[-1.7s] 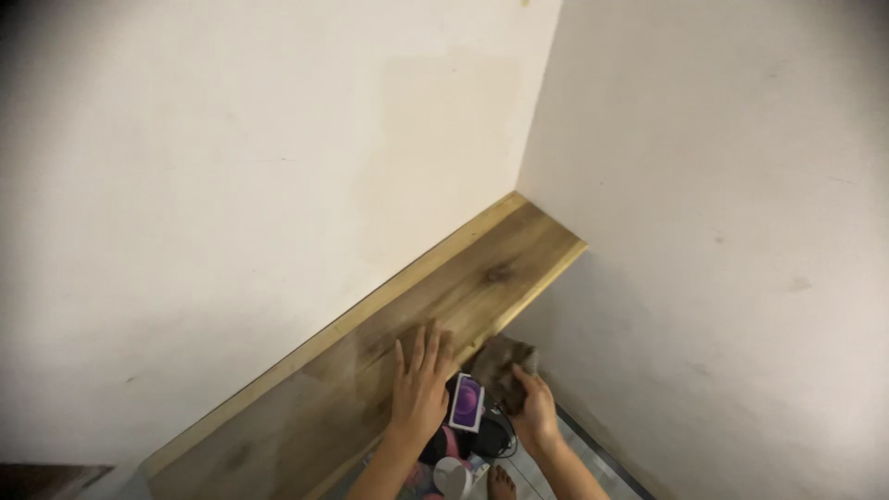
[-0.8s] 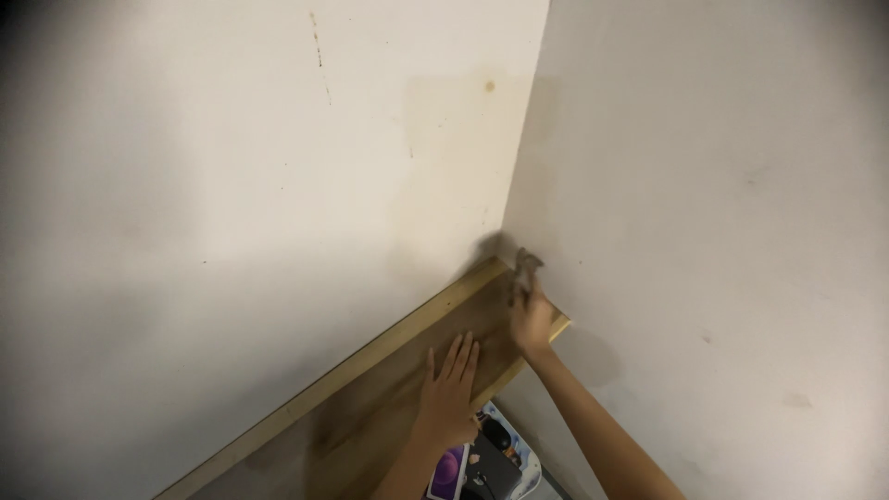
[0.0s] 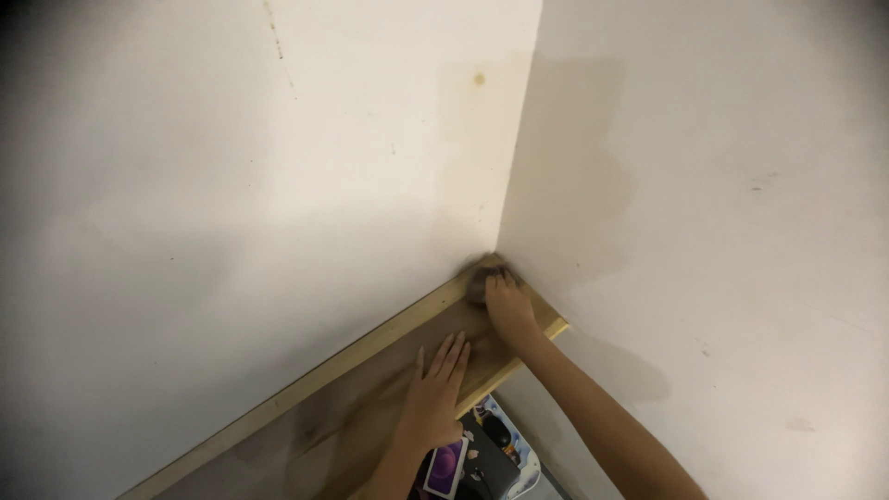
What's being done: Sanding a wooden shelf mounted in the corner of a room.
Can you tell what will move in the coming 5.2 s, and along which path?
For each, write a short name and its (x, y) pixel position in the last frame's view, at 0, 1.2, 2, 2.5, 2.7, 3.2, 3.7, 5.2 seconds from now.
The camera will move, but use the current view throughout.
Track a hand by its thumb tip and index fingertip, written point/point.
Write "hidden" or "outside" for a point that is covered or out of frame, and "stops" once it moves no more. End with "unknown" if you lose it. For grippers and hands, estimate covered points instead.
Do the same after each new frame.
crumpled grey-brown sanding cloth: (482, 283) (479, 271) (537, 314) (560, 341) (531, 267) (485, 253) (472, 284) (496, 245)
right hand: (496, 292)/(498, 280) (482, 291)/(490, 255) (549, 330)/(542, 315) (573, 329)/(574, 324) (522, 278)/(539, 252) (476, 276)/(492, 245) (481, 298)/(482, 274) (502, 264)/(505, 262)

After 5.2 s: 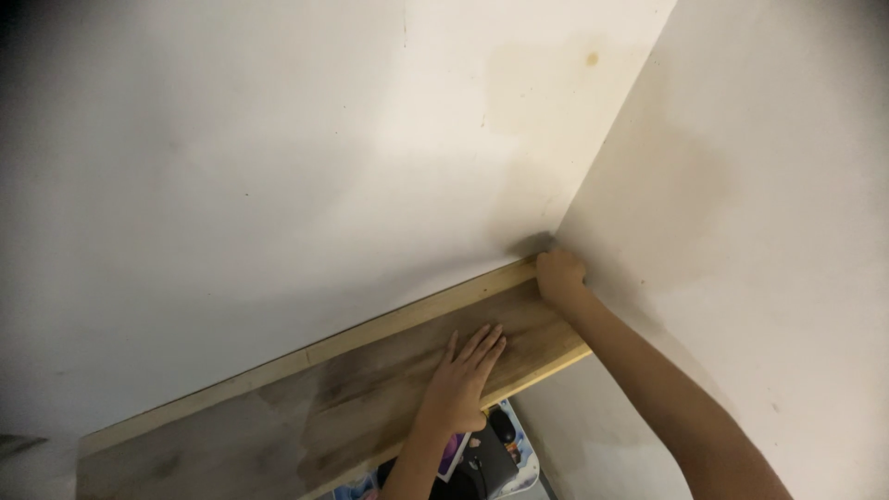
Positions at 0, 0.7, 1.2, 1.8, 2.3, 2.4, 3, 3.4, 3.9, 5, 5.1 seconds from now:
crumpled grey-brown sanding cloth: (547, 247) (581, 309) (605, 337) (552, 378) (499, 381) (485, 388) (374, 444) (289, 492) (342, 430) outside outside
left hand: (470, 414)/(503, 339) (476, 411)/(505, 336) (475, 403)/(508, 335) (486, 394)/(511, 328) (431, 434)/(456, 383) (416, 442)/(441, 389) outside/(328, 455) outside/(275, 483) outside/(187, 498) outside/(151, 495) outside/(152, 495)
right hand: (549, 267)/(553, 267) (586, 322)/(587, 317) (601, 356)/(607, 327) (544, 380)/(543, 351) (492, 391)/(498, 361) (478, 398)/(484, 367) (366, 458)/(374, 417) outside/(291, 464) (335, 434)/(344, 409) outside outside

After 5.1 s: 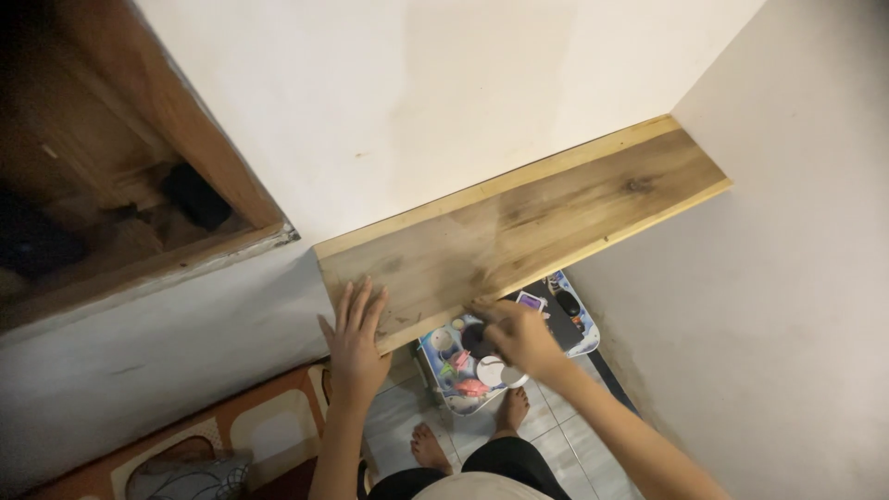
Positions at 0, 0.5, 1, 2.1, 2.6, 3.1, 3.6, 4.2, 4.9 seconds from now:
crumpled grey-brown sanding cloth: (481, 308) (481, 294) (521, 286) (538, 309) (498, 376) (665, 308) (699, 228) (692, 221) (693, 231)
left hand: (393, 350)/(386, 291) (446, 344)/(429, 279) (480, 320)/(466, 285) (384, 345)/(377, 370) (466, 304)/(457, 328) (608, 251)/(616, 238) (640, 231)/(677, 199) (646, 224)/(691, 196) (637, 224)/(688, 197)
right hand: (490, 322)/(478, 296) (473, 333)/(482, 290) (517, 305)/(531, 268) (527, 312)/(539, 285) (501, 368)/(494, 351) (711, 301)/(652, 285) (723, 211)/(716, 206) (708, 213)/(715, 204) (709, 220)/(706, 215)

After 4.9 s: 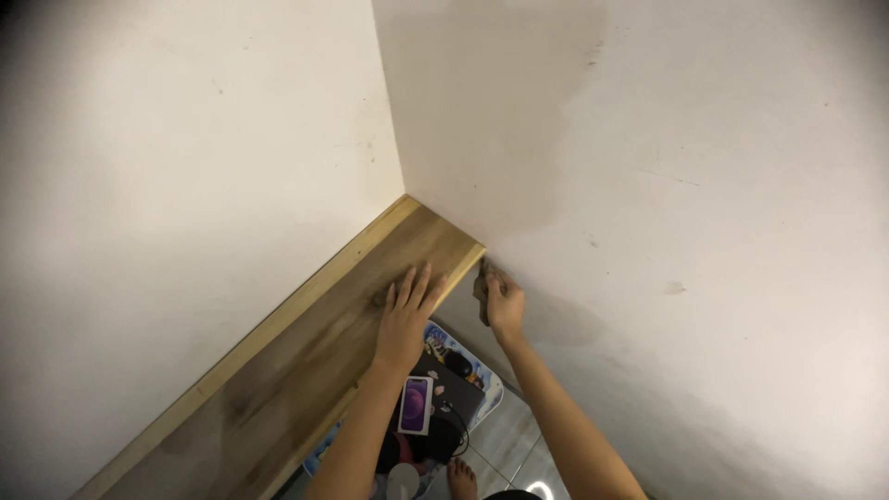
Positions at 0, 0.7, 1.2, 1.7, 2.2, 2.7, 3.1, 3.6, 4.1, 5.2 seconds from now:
crumpled grey-brown sanding cloth: (483, 289) (475, 290) (471, 307) (471, 301) (475, 291) (471, 297) (466, 298) (479, 285) (462, 268) (426, 225)
right hand: (491, 275)/(492, 266) (487, 274)/(490, 265) (486, 279)/(469, 283) (482, 279)/(463, 279) (487, 275)/(472, 274) (487, 280)/(459, 273) (476, 275)/(455, 273) (479, 281)/(479, 262) (473, 287)/(463, 263) (435, 237)/(425, 222)

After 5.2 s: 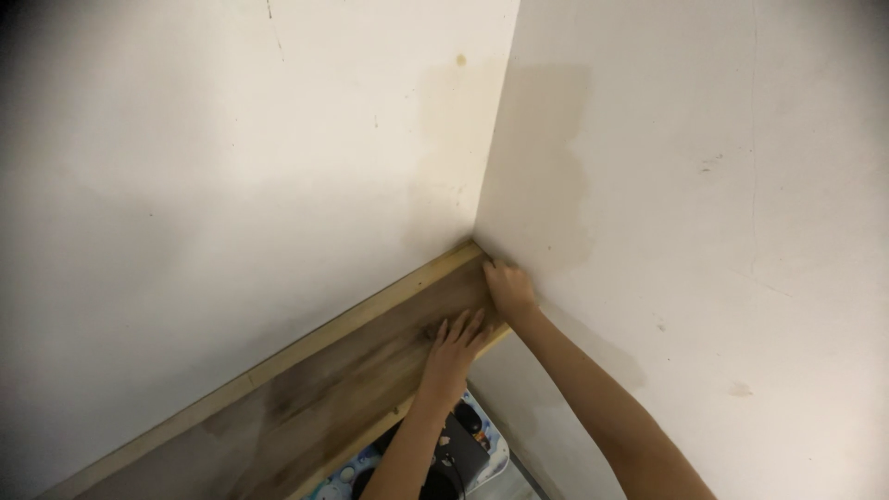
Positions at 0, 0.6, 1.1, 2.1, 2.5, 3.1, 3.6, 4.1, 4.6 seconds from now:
crumpled grey-brown sanding cloth: (489, 262) (530, 323) (498, 275) (469, 254) (412, 282) (280, 364) (260, 426) (246, 436) (259, 403)
left hand: (455, 365)/(489, 329) (455, 367)/(491, 331) (434, 380)/(468, 341) (425, 421)/(464, 363) (411, 439)/(436, 380) (319, 493)/(343, 448) outside/(255, 496) outside outside
right hand: (496, 275)/(488, 260) (533, 333)/(532, 316) (500, 277)/(501, 261) (466, 260)/(476, 260) (408, 298)/(418, 295) (285, 383)/(292, 371) (261, 425)/(256, 415) (250, 460)/(245, 435) (258, 395)/(274, 371)

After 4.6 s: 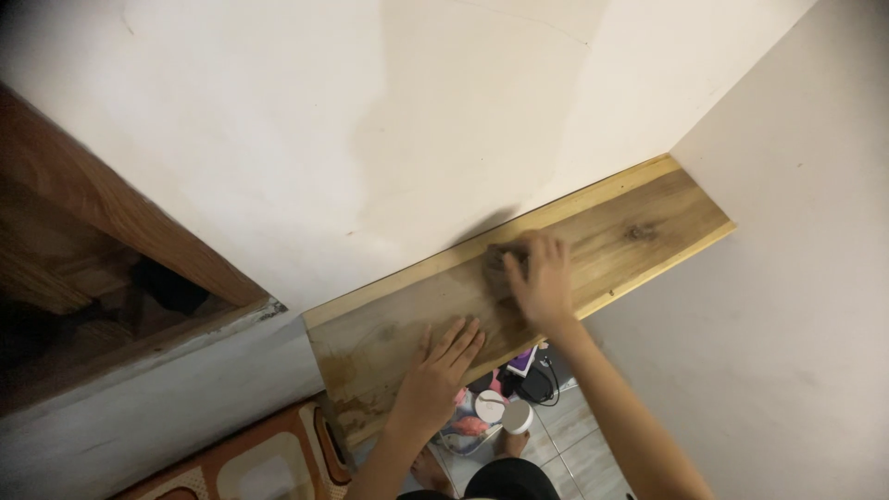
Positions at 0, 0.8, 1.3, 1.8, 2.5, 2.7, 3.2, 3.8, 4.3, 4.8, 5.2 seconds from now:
crumpled grey-brown sanding cloth: (506, 264) (509, 255) (494, 309) (498, 239) (548, 280) (555, 257) (544, 258) (560, 252) (559, 233) (613, 272) (599, 236)
left hand: (460, 386)/(480, 333) (445, 382)/(481, 336) (450, 382)/(480, 334) (442, 375)/(484, 327) (474, 372)/(492, 325) (511, 362)/(522, 312) (539, 327)/(536, 295) (542, 334)/(541, 292) stops
right hand: (508, 256)/(521, 240) (502, 258)/(507, 246) (493, 314)/(487, 301) (484, 251)/(491, 230) (572, 276)/(562, 274) (582, 234)/(572, 231) (535, 263)/(548, 241) (559, 261)/(557, 242) (560, 241)/(552, 225) (600, 282)/(606, 249) (592, 233)/(604, 217)

